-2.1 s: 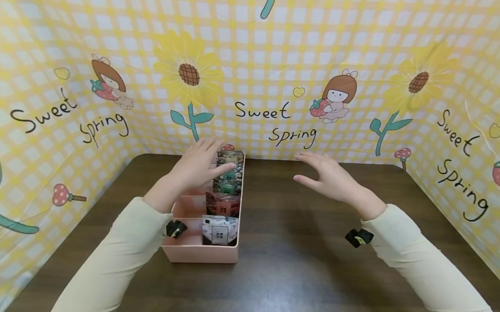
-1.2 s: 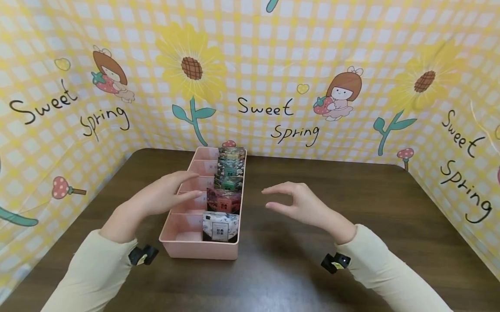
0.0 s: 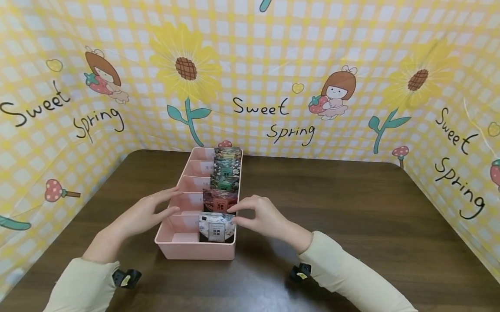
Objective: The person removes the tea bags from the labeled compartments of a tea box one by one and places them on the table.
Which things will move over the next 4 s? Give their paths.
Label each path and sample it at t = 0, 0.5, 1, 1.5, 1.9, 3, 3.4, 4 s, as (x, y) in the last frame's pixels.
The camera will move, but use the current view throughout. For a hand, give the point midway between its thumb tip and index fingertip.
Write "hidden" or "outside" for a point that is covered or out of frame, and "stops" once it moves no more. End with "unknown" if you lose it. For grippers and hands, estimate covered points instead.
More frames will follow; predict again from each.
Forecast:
white and black tea bag: hidden (216, 216) (216, 215) (217, 212) (218, 205) (236, 192) (251, 185) (257, 181)
right hand: (222, 214) (221, 214) (221, 212) (223, 203) (226, 194) (246, 178) (259, 172) (265, 169)

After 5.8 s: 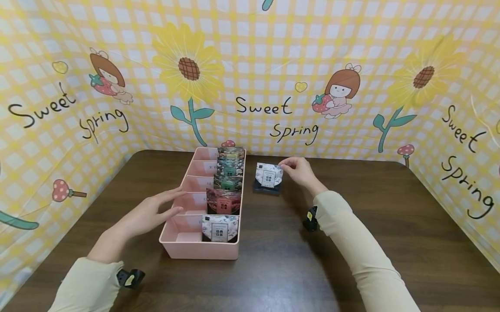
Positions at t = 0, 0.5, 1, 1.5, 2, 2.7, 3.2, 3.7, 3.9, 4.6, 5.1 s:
right hand: (271, 166) (271, 166) (271, 167) (270, 168) (268, 169) (269, 166) (263, 164) (254, 167) (251, 170) (235, 196) (224, 212)

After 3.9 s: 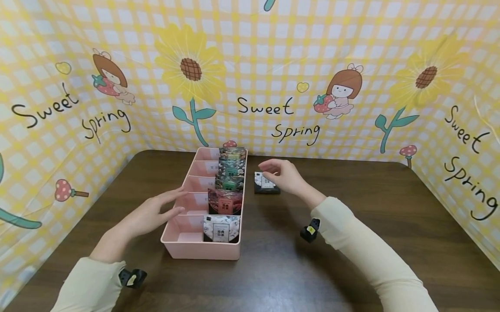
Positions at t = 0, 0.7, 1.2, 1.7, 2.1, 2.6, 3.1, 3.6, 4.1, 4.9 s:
white and black tea bag: (221, 230) (221, 230) (221, 230) (221, 230) (220, 228) (221, 220) (222, 209) (227, 201) (238, 198) (262, 191)
right hand: (252, 170) (236, 196) (225, 212) (224, 215) (223, 214) (224, 205) (229, 194) (235, 187) (246, 184) (269, 179)

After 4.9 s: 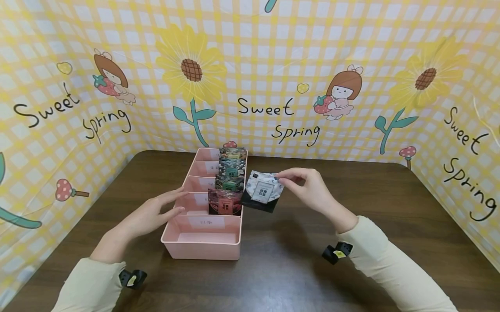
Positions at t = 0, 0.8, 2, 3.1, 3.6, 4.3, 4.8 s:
white and black tea bag: (263, 192) (283, 183) (298, 180) (297, 181) stops
right hand: (269, 179) (288, 172) (301, 169) (296, 169) (295, 168) (293, 169) (292, 171)

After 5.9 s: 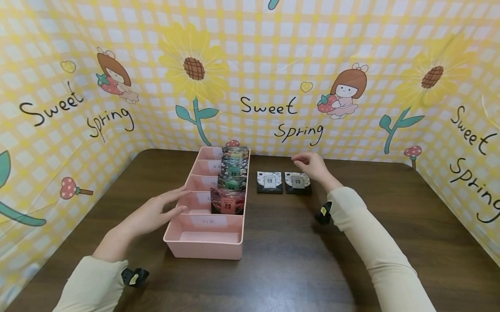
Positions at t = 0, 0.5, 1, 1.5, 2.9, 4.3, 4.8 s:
red and black tea bag: (227, 203) (227, 203) (227, 203) (227, 203) (228, 201) (235, 185) (252, 184)
right hand: (284, 160) (273, 162) (253, 174) (235, 188) (234, 186) (245, 172) (260, 171)

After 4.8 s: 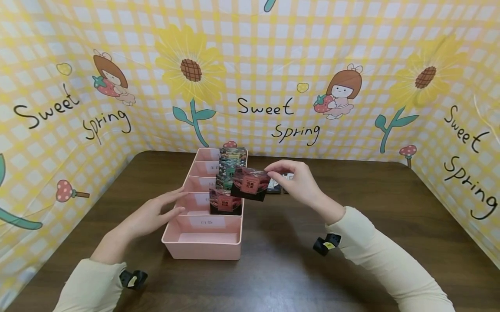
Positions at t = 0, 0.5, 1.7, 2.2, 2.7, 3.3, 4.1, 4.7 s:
red and black tea bag: (250, 184) (270, 181) (317, 180) (327, 182) (329, 183) (327, 182) stops
right hand: (258, 172) (280, 170) (322, 168) (331, 169) (333, 169) (327, 168) (325, 169) (322, 171)

